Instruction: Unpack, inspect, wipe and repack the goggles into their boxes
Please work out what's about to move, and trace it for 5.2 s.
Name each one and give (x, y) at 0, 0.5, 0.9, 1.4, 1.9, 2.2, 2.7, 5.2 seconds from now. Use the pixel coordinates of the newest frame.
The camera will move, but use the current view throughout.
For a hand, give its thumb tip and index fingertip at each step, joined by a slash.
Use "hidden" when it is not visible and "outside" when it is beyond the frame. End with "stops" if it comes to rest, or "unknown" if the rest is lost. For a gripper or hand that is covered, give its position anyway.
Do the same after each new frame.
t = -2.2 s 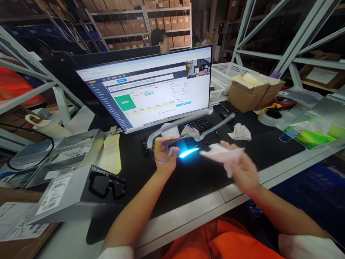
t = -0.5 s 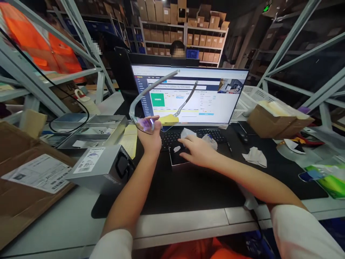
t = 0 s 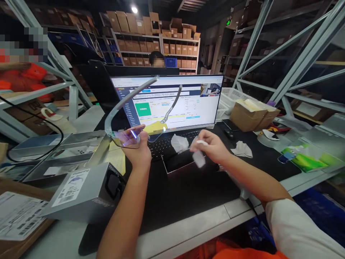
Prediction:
clear-framed goggles with mirrored lens: (141, 131) (182, 143) (184, 146) (187, 148) (199, 159) (199, 158) (210, 181) (164, 133)
small white wipe: (198, 155) (224, 143) (225, 148) (226, 147) (228, 146) (226, 145) (233, 168) hidden
white translucent protective bag: (180, 142) (180, 142) (180, 142) (180, 142) (180, 142) (180, 142) (180, 142) (230, 138)
left hand: (146, 130)/(137, 129) (183, 143)/(173, 137) (186, 148)/(179, 139) (185, 149)/(180, 140) (197, 156)/(193, 150) (196, 155)/(193, 150) (214, 177)/(209, 162) (165, 133)/(157, 131)
right hand: (194, 144)/(200, 144) (224, 143)/(225, 150) (227, 146)/(226, 150) (228, 146)/(228, 150) (228, 145)/(223, 147) (229, 143)/(223, 146) (227, 165)/(231, 169) (230, 143)/(235, 147)

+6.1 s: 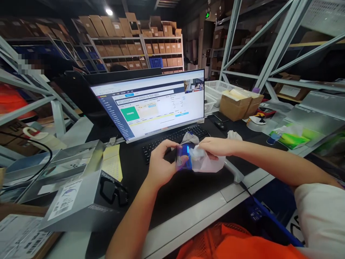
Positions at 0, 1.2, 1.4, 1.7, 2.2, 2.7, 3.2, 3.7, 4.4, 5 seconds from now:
clear-framed goggles with mirrored lens: (184, 156) (191, 154) (189, 156) (199, 160) (197, 142) (195, 150) (190, 150) (188, 151) hidden hidden
white translucent protective bag: (208, 160) (182, 134) (186, 144) (197, 153) (201, 152) (190, 165) (185, 165) (181, 168) (200, 177) (219, 156)
left hand: (186, 156)/(178, 148) (186, 153)/(173, 152) (184, 152)/(172, 152) (197, 161)/(190, 152) (194, 154)/(185, 144) (187, 156)/(186, 158) (183, 157)/(182, 160) (182, 156)/(178, 162) (201, 159)/(202, 161) (195, 135)/(195, 136)
right hand: (199, 150)/(210, 158) (182, 154)/(191, 156) (186, 159)/(194, 166) (202, 153)/(207, 152) (200, 137)/(204, 142) (197, 145)/(203, 148) (195, 145)/(201, 150) (192, 147)/(201, 152) (196, 168)/(195, 170) (212, 138)/(208, 144)

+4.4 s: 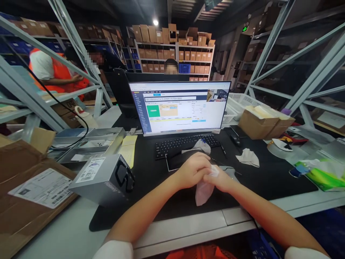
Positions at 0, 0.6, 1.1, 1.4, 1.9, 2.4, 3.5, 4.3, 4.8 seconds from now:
white translucent protective bag: (205, 187) (226, 171) (237, 178) (263, 167) (234, 149) (217, 150) (214, 146) (214, 154) (214, 157)
grey pouch with blue drawstring: (199, 146) (208, 143) (206, 157) (210, 167) (204, 168) (201, 173) (197, 140) (199, 143) (199, 153)
left hand: (210, 169)/(210, 171) (207, 144)/(207, 145) (207, 167)/(200, 168) (207, 172)/(197, 175) (204, 155)/(202, 162) (193, 141)/(199, 139) (189, 146)/(187, 155) (199, 157)/(199, 166) (213, 170)/(210, 175)
right hand: (202, 177)/(201, 179) (225, 151)/(220, 157) (231, 172)/(220, 172) (285, 135)/(275, 148) (265, 139)/(249, 149) (232, 141)/(223, 144) (220, 142)/(211, 138) (214, 151)/(212, 151) (209, 153)/(212, 162)

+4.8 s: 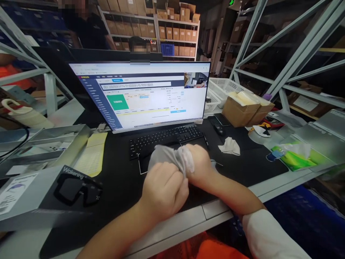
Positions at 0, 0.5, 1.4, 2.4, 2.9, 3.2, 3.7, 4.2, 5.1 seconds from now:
white translucent protective bag: (187, 160) (172, 154) hidden hidden hidden hidden hidden hidden hidden
grey pouch with blue drawstring: (166, 158) (174, 151) (169, 190) (204, 171) (189, 185) (175, 197) (165, 202) (162, 205) (176, 191)
black zippered goggles case: hidden hidden (158, 160) (157, 151) (163, 201) (162, 215) (162, 218) (159, 221) (173, 205)
left hand: (182, 178)/(179, 186) (179, 158)/(183, 153) (132, 172)/(113, 189) (151, 167)/(144, 168) (155, 219)/(155, 215) (149, 214)/(151, 198) (152, 219)/(153, 194) (159, 236)/(150, 231) (175, 224)/(177, 191)
right hand: (180, 156)/(185, 165) (180, 170)/(165, 154) (203, 163)/(198, 162) (218, 163)/(214, 161) unknown

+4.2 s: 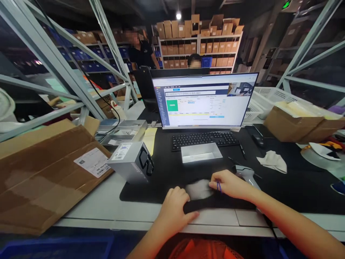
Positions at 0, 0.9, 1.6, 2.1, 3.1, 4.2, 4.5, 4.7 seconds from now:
grey pouch with blue drawstring: (199, 189) (211, 184) (207, 184) (204, 184) hidden hidden hidden hidden
black zippered goggles case: (199, 198) (209, 192) (198, 191) (206, 189) (197, 188) (196, 195) (186, 190) (186, 191)
left hand: (195, 213)/(188, 206) (211, 208)/(213, 182) (199, 184)/(200, 170) (191, 184)/(190, 189) (194, 201)/(193, 170) (199, 183)/(196, 191) (187, 187)/(188, 183) (187, 187)/(186, 188)
right hand: (209, 185)/(213, 190) (222, 184)/(213, 173) (193, 189)/(195, 193) (219, 181)/(214, 179) (203, 201)/(194, 172) (194, 187)/(189, 182) (187, 179)/(186, 185) (188, 179)/(188, 185)

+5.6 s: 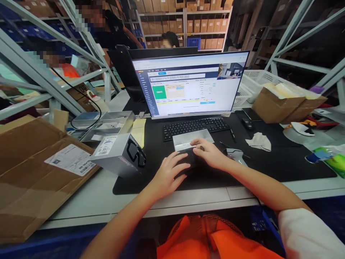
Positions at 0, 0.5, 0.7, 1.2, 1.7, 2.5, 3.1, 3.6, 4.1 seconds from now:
black zippered goggles case: (192, 161) (184, 164) (186, 163) (193, 128) (191, 138) (192, 148) (204, 144) (192, 153) (204, 152)
silver inner box tray: (192, 139) (192, 139) (192, 139) (192, 139) (192, 139) (194, 149) (198, 151) (191, 162) (203, 160)
silver box sleeve with goggles picture: (119, 155) (119, 155) (119, 155) (119, 155) (119, 155) (119, 155) (155, 135) (154, 140) (156, 144)
left hand: (183, 175)/(190, 167) (178, 175)/(182, 169) (175, 178)/(175, 174) (176, 137)/(172, 126) (176, 127)/(181, 132) (174, 156)/(172, 146) (143, 137)/(151, 135) (146, 143)/(126, 137) (145, 148)/(136, 144)
right hand: (191, 151)/(193, 158) (187, 150)/(191, 159) (195, 149)/(197, 169) (212, 121)/(210, 118) (206, 129)/(201, 126) (194, 160)/(182, 145) (199, 158)/(201, 138) (190, 163)/(187, 147) (223, 157)/(223, 142)

